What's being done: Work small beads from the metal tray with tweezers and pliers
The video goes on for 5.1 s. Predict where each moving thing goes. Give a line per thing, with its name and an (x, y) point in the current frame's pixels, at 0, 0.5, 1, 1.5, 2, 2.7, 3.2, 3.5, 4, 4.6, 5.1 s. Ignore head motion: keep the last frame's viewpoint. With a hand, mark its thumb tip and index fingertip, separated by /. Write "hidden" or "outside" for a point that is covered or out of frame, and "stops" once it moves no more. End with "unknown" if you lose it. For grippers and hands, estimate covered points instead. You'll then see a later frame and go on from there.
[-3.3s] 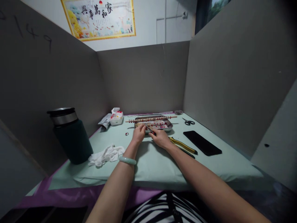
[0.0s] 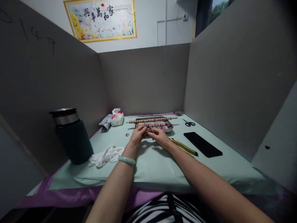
small dark metal pliers: (151, 129) (156, 127) (155, 127) (157, 125) (159, 123) (156, 126) (153, 132) stops
left hand: (148, 127)/(148, 127) (147, 126)/(147, 127) (153, 133)/(152, 135) (154, 133)/(155, 134) (155, 134)/(154, 137) (150, 128)/(148, 130) (148, 127)/(145, 129) (148, 127)/(145, 130) (147, 125)/(146, 130) stops
right hand: (149, 133)/(149, 134) (153, 130)/(155, 132) (153, 130)/(155, 133) (154, 128)/(156, 131) (154, 127)/(157, 130) (152, 128)/(151, 130) (150, 133)/(150, 135) stops

